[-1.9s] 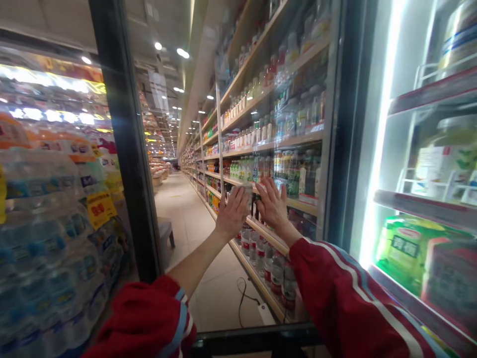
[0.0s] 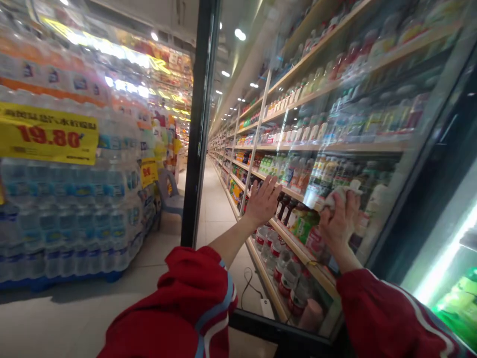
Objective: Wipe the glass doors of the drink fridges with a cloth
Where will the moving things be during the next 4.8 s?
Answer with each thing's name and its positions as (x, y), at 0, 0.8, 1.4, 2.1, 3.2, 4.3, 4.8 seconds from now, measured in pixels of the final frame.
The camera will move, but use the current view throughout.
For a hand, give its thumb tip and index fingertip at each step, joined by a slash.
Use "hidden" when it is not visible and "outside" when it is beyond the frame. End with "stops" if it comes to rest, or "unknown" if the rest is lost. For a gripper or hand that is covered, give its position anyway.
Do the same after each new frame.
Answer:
small grey-white cloth: (338, 200) (325, 198) (370, 210) (343, 207) (304, 205) (266, 201) (263, 199)
left hand: (276, 201)/(281, 186) (304, 206)/(311, 190) (306, 210)/(315, 193) (308, 214)/(316, 197) (275, 211)/(277, 192) (243, 209)/(241, 190) (234, 207)/(231, 191)
right hand: (323, 208)/(330, 194) (317, 215)/(315, 202) (351, 218)/(354, 203) (332, 219)/(335, 203) (294, 218)/(290, 204) (262, 218)/(256, 205) (259, 214)/(253, 202)

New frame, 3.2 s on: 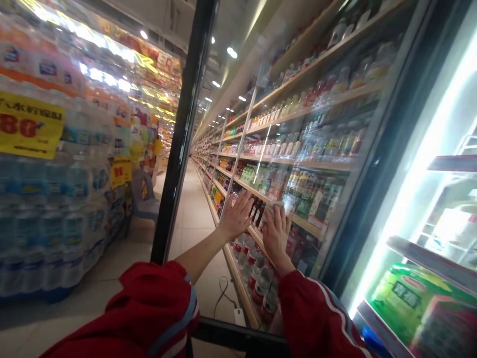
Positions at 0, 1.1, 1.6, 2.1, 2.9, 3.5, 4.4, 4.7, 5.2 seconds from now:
small grey-white cloth: (276, 212) (243, 207) (240, 205) (222, 203) (197, 197) (213, 199) (244, 222) (257, 234) (266, 247)
left hand: (250, 216)/(253, 200) (220, 214)/(220, 196) (211, 212)/(210, 196) (198, 217)/(196, 200) (180, 217)/(180, 200) (183, 221)/(184, 203) (226, 238)/(229, 220) (236, 247)/(239, 230) (252, 263)/(256, 244)
right hand: (266, 224)/(264, 210) (239, 223)/(234, 211) (236, 220)/(231, 208) (221, 217)/(214, 207) (194, 213)/(188, 202) (208, 214)/(202, 203) (242, 236)/(236, 225) (253, 249)/(248, 236) (264, 260)/(259, 245)

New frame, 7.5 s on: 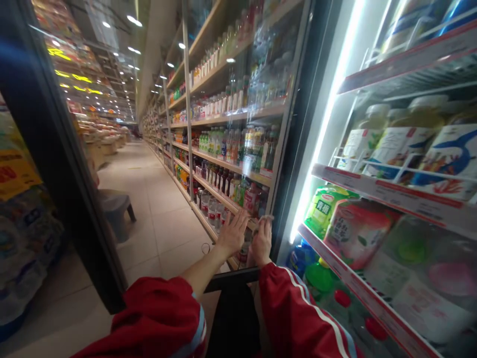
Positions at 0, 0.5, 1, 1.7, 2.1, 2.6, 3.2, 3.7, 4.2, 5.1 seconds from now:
small grey-white cloth: (265, 222) (265, 200) (268, 190) (267, 173) (258, 172) (242, 171) (238, 165) (217, 161) (233, 156) (182, 165)
left hand: (244, 233)/(248, 218) (242, 216)/(246, 200) (241, 205)/(245, 190) (239, 201)/(244, 186) (232, 197)/(238, 182) (223, 197)/(228, 180) (209, 197)/(214, 180) (206, 190)/(210, 174) (232, 177)/(235, 162) (189, 178)/(191, 163)
right hand: (258, 233)/(261, 219) (259, 212)/(261, 198) (261, 200)/(261, 186) (256, 184)/(261, 170) (251, 184)/(252, 171) (235, 186)/(233, 173) (232, 180)/(232, 165) (213, 173)/(219, 152) (238, 164)/(242, 149) (211, 161)/(212, 143)

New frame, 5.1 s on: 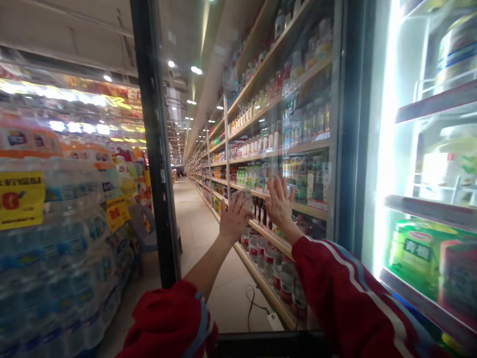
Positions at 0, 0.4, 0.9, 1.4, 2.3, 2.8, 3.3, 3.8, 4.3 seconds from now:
small grey-white cloth: (242, 202) (229, 199) (183, 204) (209, 201) (207, 195) (199, 192) (205, 196) (218, 199) (224, 198)
left hand: (248, 213)/(249, 200) (236, 215)/(234, 200) (192, 212)/(184, 198) (217, 211)/(214, 196) (218, 204)/(211, 189) (212, 201)/(205, 186) (213, 204)/(207, 189) (226, 210)/(222, 194) (230, 210)/(220, 191)
right hand: (266, 197)/(266, 181) (247, 198)/(243, 185) (248, 199)/(242, 186) (248, 198)/(242, 186) (244, 201)/(241, 186) (246, 201)/(241, 186) (246, 200)/(242, 187) (248, 201)/(243, 187) (228, 206)/(222, 192)

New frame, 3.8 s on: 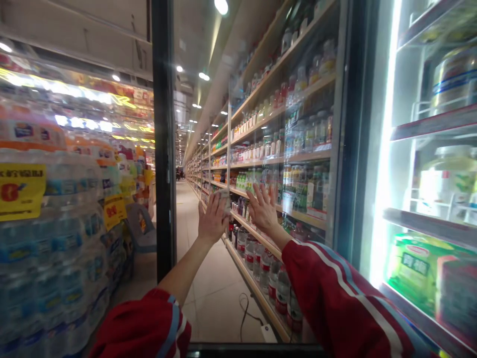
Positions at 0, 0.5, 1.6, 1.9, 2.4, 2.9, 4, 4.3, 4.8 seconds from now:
small grey-white cloth: (220, 202) (227, 201) (273, 195) (260, 199) (269, 200) (286, 200) (288, 205) (293, 205) (322, 206)
left hand: (227, 214)/(225, 198) (231, 214)/(223, 195) (214, 214)/(213, 199) (213, 214)/(213, 199) (214, 213)/(213, 198) (215, 212)/(213, 196) (258, 216)/(260, 202) (260, 216)/(262, 202) (263, 217)/(268, 203)
right hand: (250, 206)/(246, 192) (230, 210)/(225, 196) (266, 206)/(266, 194) (254, 212)/(252, 200) (263, 213)/(261, 201) (278, 211)/(276, 198) (283, 218)/(280, 205) (287, 217)/(285, 204) (315, 215)/(316, 200)

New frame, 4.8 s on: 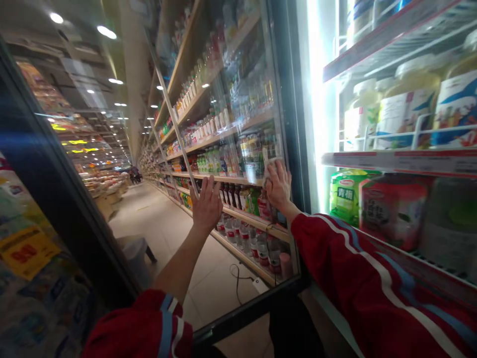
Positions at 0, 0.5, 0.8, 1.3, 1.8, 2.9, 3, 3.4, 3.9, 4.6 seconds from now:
small grey-white cloth: (274, 168) (280, 166) (259, 169) (267, 159) (258, 157) (220, 163) (215, 163) (195, 188) (201, 185) (160, 190)
left hand: (220, 197)/(220, 182) (231, 197)/(234, 181) (237, 194)/(237, 178) (220, 193)/(221, 177) (209, 195)/(208, 179) (188, 205)/(187, 189) (187, 205)/(186, 189) (192, 200)/(193, 183) (213, 193)/(207, 177) (174, 202)/(167, 187)
right hand: (269, 179)/(267, 165) (275, 178)/(275, 164) (256, 184)/(251, 170) (261, 172)/(261, 158) (253, 170)/(252, 154) (219, 177)/(212, 164) (212, 179)/(207, 165) (196, 203)/(190, 179) (216, 194)/(210, 176) unknown

